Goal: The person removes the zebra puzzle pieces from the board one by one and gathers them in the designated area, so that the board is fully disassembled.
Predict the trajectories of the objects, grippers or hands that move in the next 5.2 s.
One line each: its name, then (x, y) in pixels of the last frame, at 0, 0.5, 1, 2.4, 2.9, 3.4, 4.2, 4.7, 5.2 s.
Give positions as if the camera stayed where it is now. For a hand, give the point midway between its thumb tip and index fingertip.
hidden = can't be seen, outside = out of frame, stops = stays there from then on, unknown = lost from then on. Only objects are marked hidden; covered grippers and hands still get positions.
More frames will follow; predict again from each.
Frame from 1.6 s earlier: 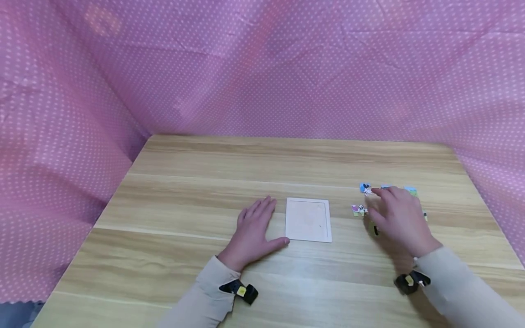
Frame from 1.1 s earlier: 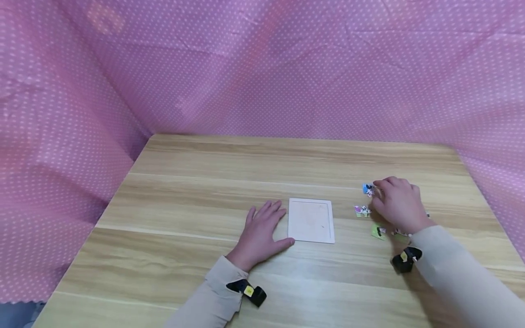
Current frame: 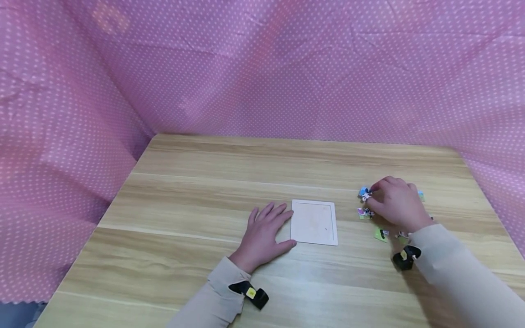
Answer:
blue corner puzzle piece with zebra ear: (365, 194) (350, 197) (330, 204) (300, 208) stops
right hand: (366, 196) (351, 198) (331, 205) (301, 206) (301, 206) (301, 205) (330, 201) (356, 196) (380, 189)

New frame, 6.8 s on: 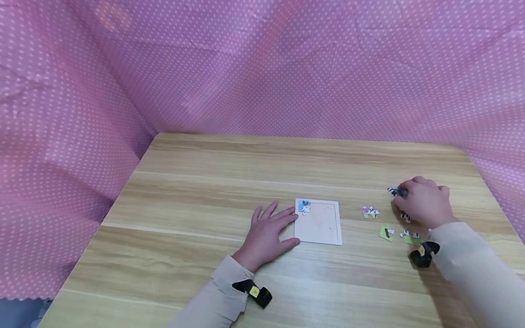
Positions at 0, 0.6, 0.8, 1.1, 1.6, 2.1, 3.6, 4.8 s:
puzzle piece with zebra mane and sky: (398, 191) (384, 190) (368, 192) (351, 195) (330, 203) (318, 206) stops
right hand: (393, 194) (381, 191) (367, 194) (349, 198) (329, 204) (317, 206) (314, 207) (328, 203)

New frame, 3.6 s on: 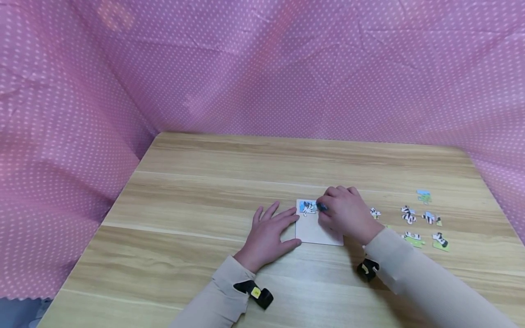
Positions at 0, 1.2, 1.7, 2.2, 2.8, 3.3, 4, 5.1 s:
corner puzzle piece with green tree and sky: (424, 196) (424, 196) (424, 196) (424, 196) (424, 196) (424, 195) (422, 198) (375, 197)
right hand: (315, 207) (329, 204) (352, 205) (379, 203) (402, 196) (419, 197) (420, 199) (374, 200)

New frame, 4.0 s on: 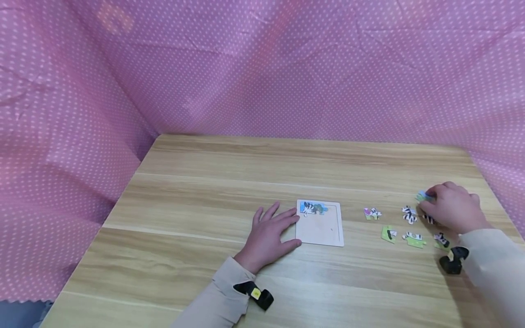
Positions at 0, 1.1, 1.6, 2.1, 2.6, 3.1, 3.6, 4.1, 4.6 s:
corner puzzle piece with green tree and sky: (423, 197) (377, 196) (356, 198) (338, 203) (334, 208) stops
right hand: (422, 198) (375, 199) (355, 199) (338, 204) (331, 208) stops

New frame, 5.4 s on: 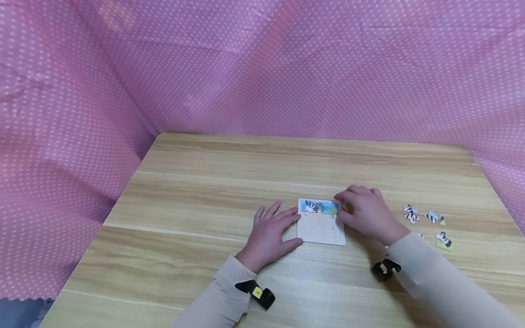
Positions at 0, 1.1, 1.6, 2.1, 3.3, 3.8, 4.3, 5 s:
puzzle piece with pink zebra muzzle: hidden (373, 212) (373, 212) (346, 208) (309, 217) stops
right hand: (332, 206) (370, 211) (369, 214) (343, 211) (308, 218) (308, 219) (308, 219) (346, 218)

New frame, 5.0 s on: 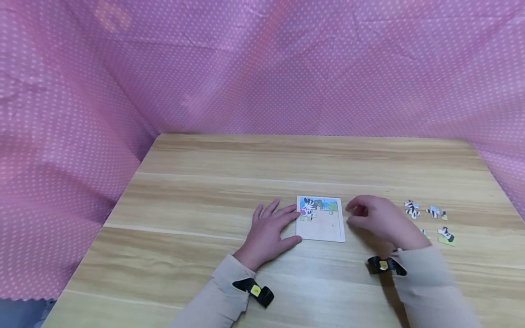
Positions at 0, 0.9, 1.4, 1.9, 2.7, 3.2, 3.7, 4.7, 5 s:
puzzle piece with striped zebra body: (412, 210) (412, 212) (411, 212) (400, 206) (338, 210) (321, 217) (317, 217) stops
right hand: (343, 216) (411, 213) (410, 214) (398, 210) (339, 212) (322, 217) (319, 217) (309, 218) (315, 215)

